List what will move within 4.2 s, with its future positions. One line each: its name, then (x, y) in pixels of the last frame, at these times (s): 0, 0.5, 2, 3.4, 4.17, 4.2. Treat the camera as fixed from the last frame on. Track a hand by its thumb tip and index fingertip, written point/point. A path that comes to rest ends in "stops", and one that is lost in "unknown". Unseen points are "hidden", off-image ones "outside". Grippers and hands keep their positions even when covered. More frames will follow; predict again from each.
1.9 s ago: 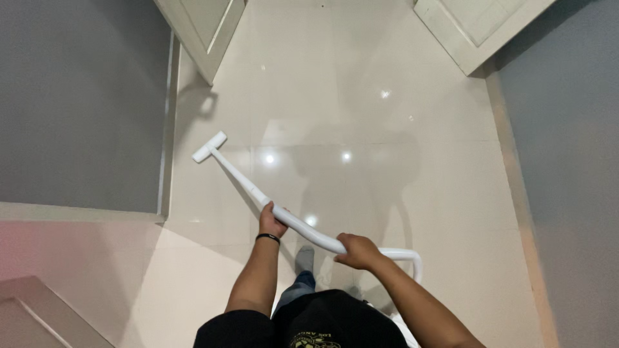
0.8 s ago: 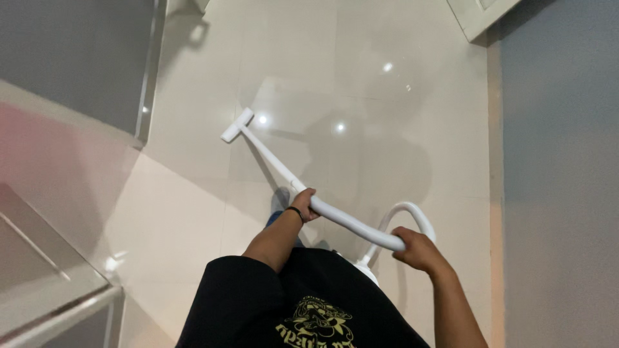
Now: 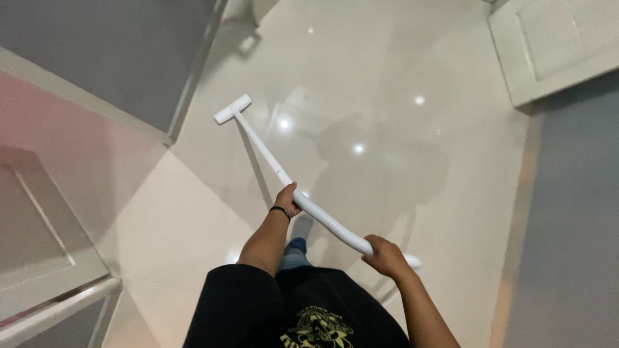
white vacuum cleaner with wand and hose: (280, 174) (261, 154) (307, 246) (332, 294) (283, 246) (280, 242)
left hand: (295, 180)/(299, 187) (277, 164)/(279, 170) (323, 245)/(324, 248) (354, 304)/(353, 309) (301, 255)/(303, 257) (296, 251)/(298, 252)
right hand: (364, 258)/(365, 242) (337, 237)/(339, 224) (381, 346)/(379, 321) outside (342, 317)/(338, 299) (337, 311)/(333, 293)

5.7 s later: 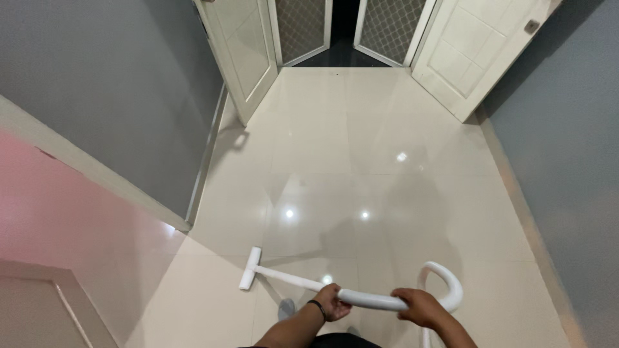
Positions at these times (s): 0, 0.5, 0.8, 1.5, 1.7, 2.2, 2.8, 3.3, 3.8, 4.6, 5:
white vacuum cleaner with wand and hose: (312, 285) (253, 270) (227, 263) (229, 268) (251, 274) (318, 292) (312, 290) (249, 282) (217, 279) (289, 308) (312, 309)
left hand: (341, 285)/(352, 297) (274, 265)/(284, 272) (245, 261)/(250, 268) (248, 266)/(252, 272) (272, 271)/(274, 276) (347, 289)/(347, 290) (337, 287)/(338, 287) (277, 280)/(278, 282) (243, 279)/(242, 279) (322, 303)/(316, 302) (349, 306)/(347, 308)
right hand: (400, 318)/(393, 298) (317, 291)/(315, 275) (286, 283)/(288, 269) (288, 291)/(289, 277) (317, 297)/(315, 282) (409, 319)/(401, 298) (400, 311)/(393, 294) (318, 300)/(314, 284) (275, 298)/(276, 285) (380, 329)/(368, 314) (417, 325)/(402, 310)

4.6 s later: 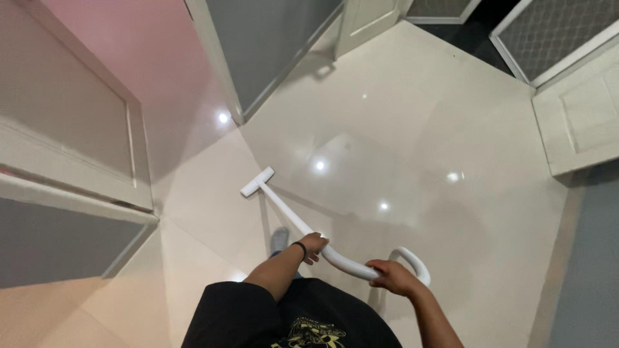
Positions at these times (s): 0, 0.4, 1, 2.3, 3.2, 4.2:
white vacuum cleaner with wand and hose: (302, 226) (320, 239) (260, 211) (301, 256) (244, 232) (288, 294)
left hand: (328, 240)/(322, 238) (349, 256)/(345, 257) (285, 226)/(276, 221) (325, 267)/(324, 278) (254, 239)/(257, 244) (305, 293)/(304, 301)
right hand: (370, 286)/(366, 270) (404, 303)/(397, 285) (310, 256)/(309, 240) (368, 323)/(361, 303) (290, 304)/(290, 278) outside/(357, 347)

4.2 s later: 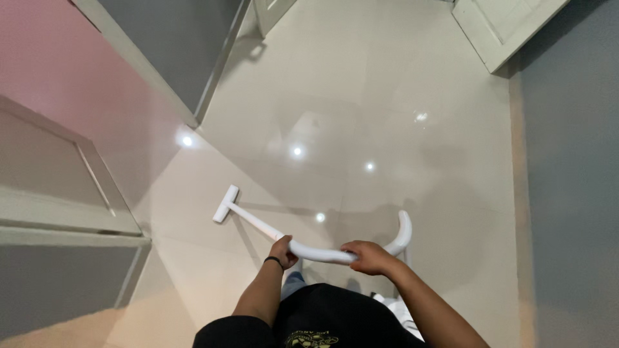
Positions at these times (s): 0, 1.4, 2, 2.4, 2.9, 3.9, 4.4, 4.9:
white vacuum cleaner with wand and hose: (273, 233) (225, 236) (244, 250) (298, 269) (298, 271) (219, 261) (290, 288) (297, 293)
left hand: (291, 232)/(294, 240) (246, 236)/(254, 242) (267, 243)/(274, 248) (319, 265)/(321, 274) (325, 264)/(331, 271) (239, 264)/(249, 267) (314, 280)/(320, 288) (319, 286)/(323, 293)
right hand: (352, 265)/(342, 248) (280, 262)/(282, 248) (308, 281)/(301, 262) (395, 313)/(381, 289) (403, 297)/(393, 277) (279, 291)/(278, 269) (387, 326)/(370, 299) (403, 328)/(386, 301)

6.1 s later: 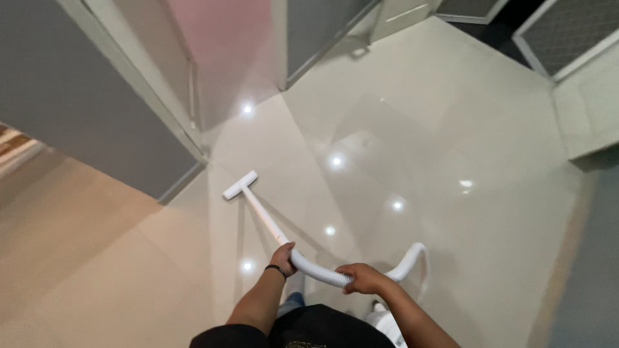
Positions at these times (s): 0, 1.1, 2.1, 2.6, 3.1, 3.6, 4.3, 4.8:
white vacuum cleaner with wand and hose: (278, 234) (274, 246) (260, 247) (240, 249) (287, 295) (295, 309) (212, 290) (211, 302)
left hand: (294, 238)/(298, 245) (290, 247)/(294, 252) (278, 249)/(283, 255) (256, 252)/(260, 255) (315, 301)/(319, 312) (317, 302)/(326, 313) (232, 292)/(241, 296) (234, 306)/(243, 308)
right hand: (344, 293)/(335, 274) (349, 301)/(341, 277) (329, 305)/(327, 285) (304, 309)/(296, 282) outside/(371, 327) outside/(378, 331) (265, 327)/(264, 307) outside/(267, 327)

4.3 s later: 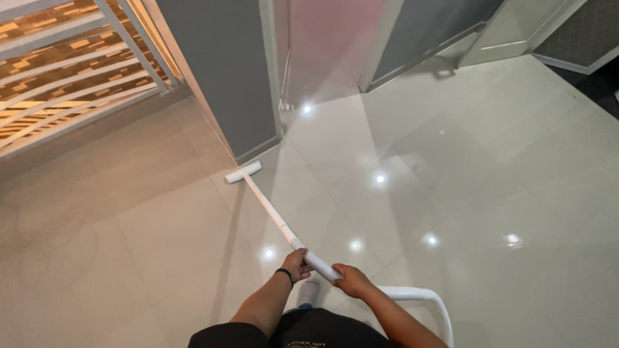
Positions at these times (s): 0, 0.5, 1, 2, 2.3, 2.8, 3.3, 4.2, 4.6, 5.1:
white vacuum cleaner with wand and hose: (291, 238) (292, 246) (326, 304) (249, 258) (229, 240) (235, 261) (247, 260) (192, 211) (188, 191) (194, 162)
left hand: (308, 246)/(311, 253) (308, 257)/(311, 263) (350, 310)/(350, 321) (268, 273)/(271, 281) (245, 254)/(248, 260) (259, 271)/(259, 277) (271, 269)/(272, 277) (208, 220)/(216, 226) (203, 200)/(211, 205) (213, 171)/(219, 180)
right hand: (333, 283)/(333, 267) (335, 303)/(335, 283) outside (297, 317)/(298, 296) (263, 296)/(267, 278) (295, 340)/(286, 316) (319, 319)/(310, 294) (230, 266)/(232, 248) (223, 239)/(227, 221) (233, 199)/(235, 183)

